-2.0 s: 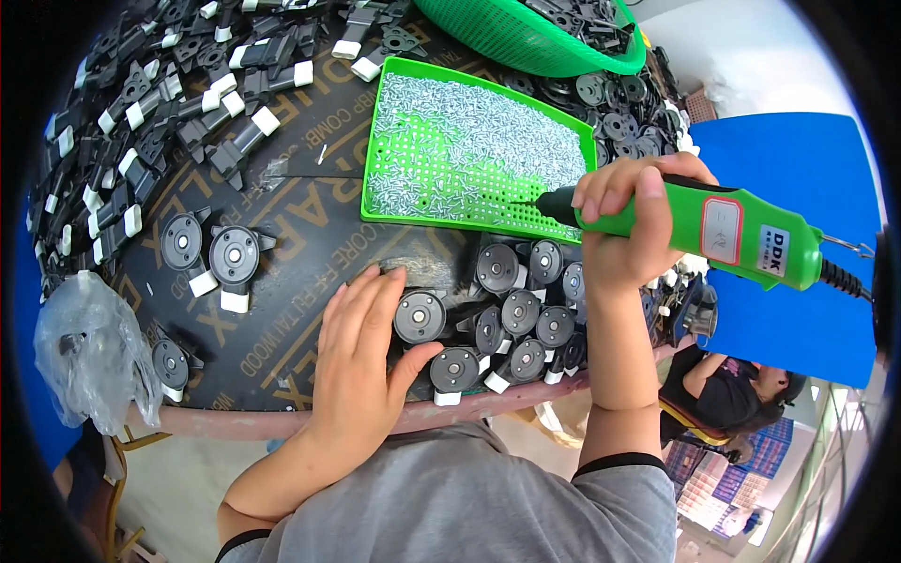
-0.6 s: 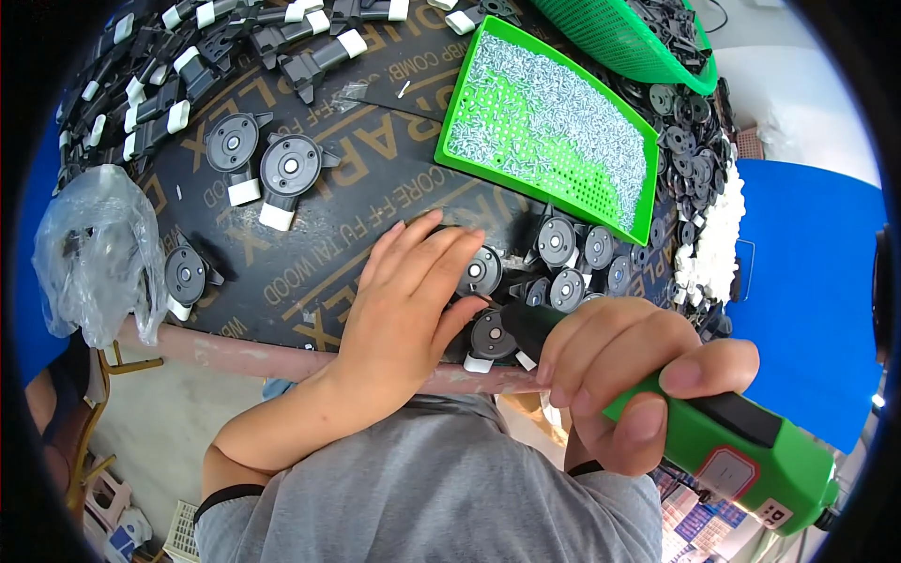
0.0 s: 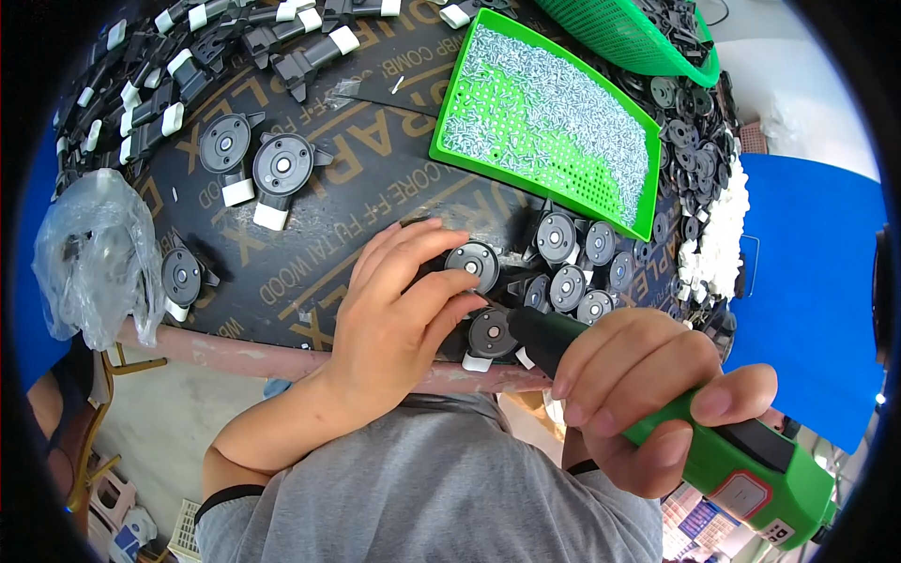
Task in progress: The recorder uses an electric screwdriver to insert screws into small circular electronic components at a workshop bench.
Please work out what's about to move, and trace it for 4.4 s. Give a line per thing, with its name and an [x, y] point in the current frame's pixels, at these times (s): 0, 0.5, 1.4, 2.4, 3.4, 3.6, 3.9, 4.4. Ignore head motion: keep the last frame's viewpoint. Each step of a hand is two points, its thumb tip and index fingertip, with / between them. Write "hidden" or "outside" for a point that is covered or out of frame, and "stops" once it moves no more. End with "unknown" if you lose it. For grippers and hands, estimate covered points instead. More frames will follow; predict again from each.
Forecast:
green electric screwdriver: [697, 439] [669, 425] [778, 266] [760, 453] [627, 436] [633, 456] [656, 421] [621, 483]
round black component with white tab: [282, 165] [282, 165] [302, 180] [428, 293] [428, 296] [429, 295] stops
left hand: [464, 304]/[464, 277] [468, 302]/[470, 233] [295, 223]/[292, 158] [430, 321]/[432, 260] [438, 322]/[438, 265] [437, 325]/[440, 267] [434, 327]/[434, 287] [422, 318]/[420, 302]
right hand: [663, 462]/[718, 400] [622, 449]/[684, 382] [770, 212]/[786, 199] [769, 456]/[808, 399] [553, 473]/[643, 416] [574, 506]/[675, 449] [656, 492]/[727, 417] [632, 550]/[706, 515]

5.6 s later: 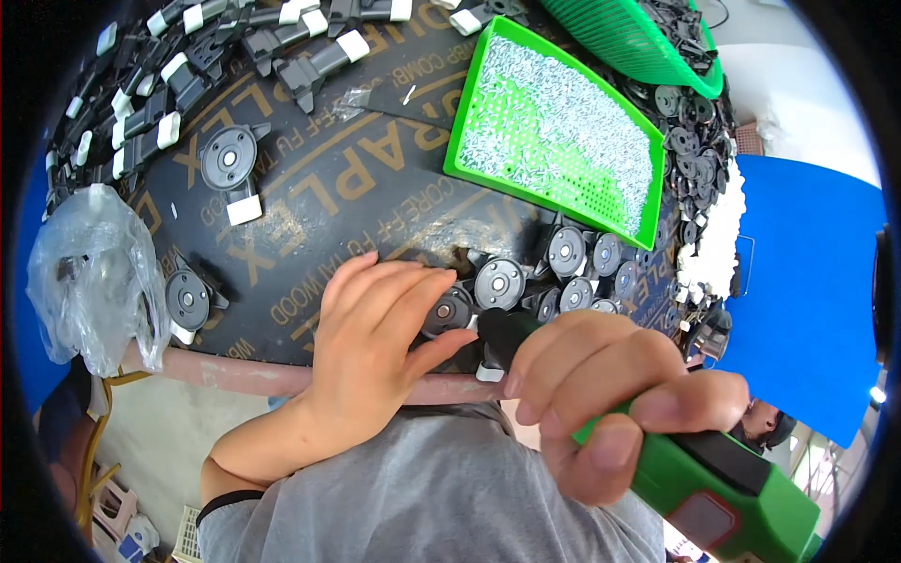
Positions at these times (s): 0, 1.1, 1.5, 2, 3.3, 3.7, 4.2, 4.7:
green electric screwdriver: [659, 453] [773, 306] [660, 481] [653, 474] [760, 260] [643, 493] [639, 490] [664, 486]
right hand: [580, 480]/[651, 417] [776, 258]/[793, 234] [613, 512]/[689, 461] [574, 485]/[646, 440] [772, 228]/[786, 201] [619, 516]/[688, 486] [590, 508]/[655, 469] [625, 516]/[688, 482]

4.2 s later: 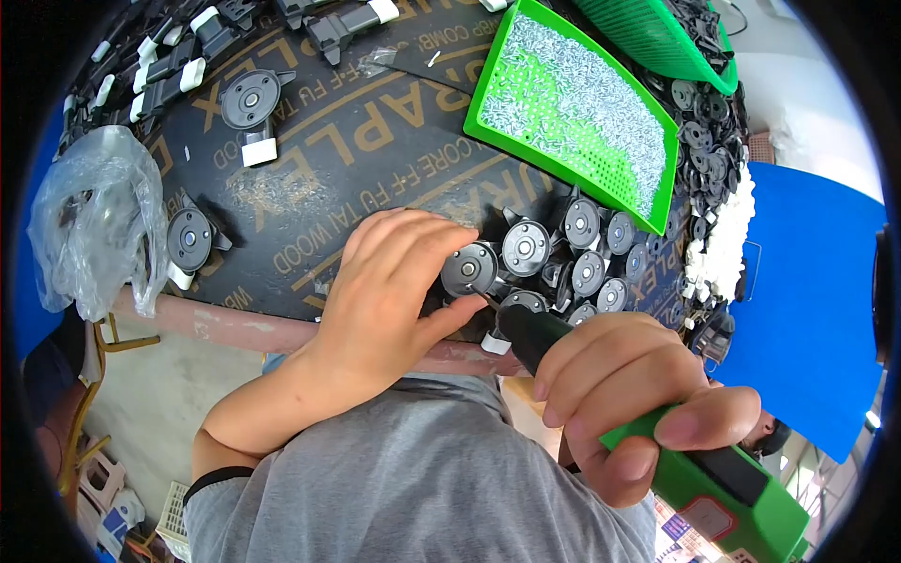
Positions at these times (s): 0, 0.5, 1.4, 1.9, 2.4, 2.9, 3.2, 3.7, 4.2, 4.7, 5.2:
green electric screwdriver: [666, 450] [689, 451] [764, 207] [799, 361] [674, 417] [666, 389] [663, 402] [804, 287] [762, 194] [811, 317] [673, 415]
round black component with white tab: [249, 99] [249, 99] [410, 245] [420, 243] [426, 243] [425, 244] [427, 242] [426, 250] [418, 245] [426, 245] [428, 241]
left hand: [460, 300]/[469, 232] [466, 307]/[464, 233] [406, 275]/[423, 206] [432, 282]/[433, 212] [433, 280]/[439, 211] [436, 281]/[439, 213] [436, 280]/[439, 211] [436, 290]/[439, 216] [428, 290]/[427, 199] [437, 284]/[436, 201] [435, 277]/[435, 203]
right hand: [610, 474]/[684, 425] [645, 489]/[715, 446] [731, 149]/[749, 143] [826, 347]/[852, 302] [648, 393]/[723, 310] [652, 367]/[717, 285] [608, 389]/[677, 291] [814, 233]/[829, 215] [734, 139]/[749, 134] [828, 291]/[850, 257] [535, 376]/[652, 257]

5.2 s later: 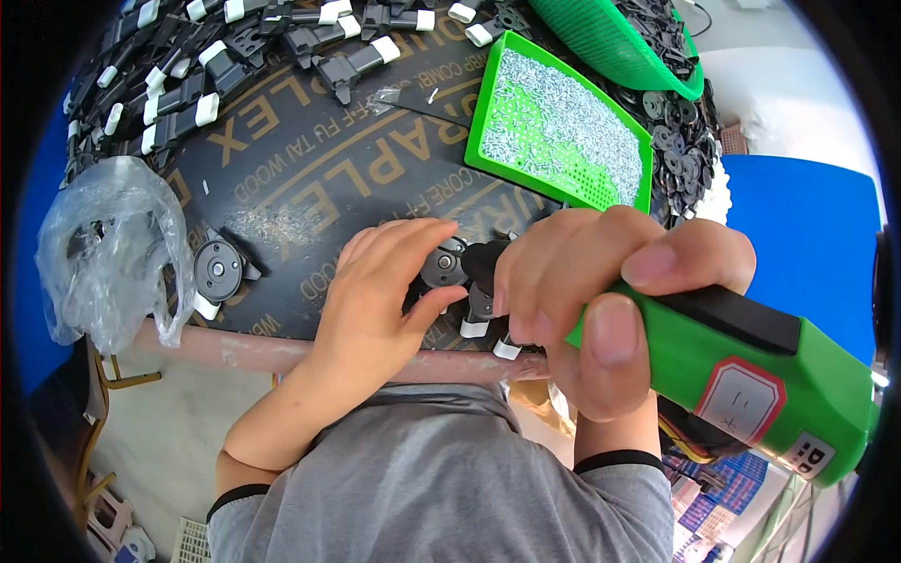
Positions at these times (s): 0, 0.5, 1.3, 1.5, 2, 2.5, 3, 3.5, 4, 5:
green electric screwdriver: [673, 352] [684, 316] [734, 196] [733, 196] [757, 235] [671, 402] [647, 401] [779, 342] [770, 277] [740, 217]
round black component with white tab: [217, 269] [217, 269] [217, 269] [217, 269] [217, 269] [217, 269] [217, 269] [217, 269] [246, 261] [403, 294]
left hand: [452, 293]/[450, 227] [454, 291]/[445, 228] [440, 297]/[440, 227] [440, 296]/[439, 227] [449, 293]/[438, 225] [451, 292]/[455, 226] [455, 293]/[455, 228] [232, 266]/[249, 188] [274, 289]/[236, 191] [425, 332]/[382, 257]
right hand: [581, 341]/[645, 256] [576, 301]/[629, 235] [703, 148]/[717, 141] [701, 149]/[714, 141] [745, 193]/[760, 176] [631, 431]/[677, 352] [556, 437]/[619, 369] [793, 324]/[810, 294] [772, 250]/[771, 243] [712, 172]/[725, 166]

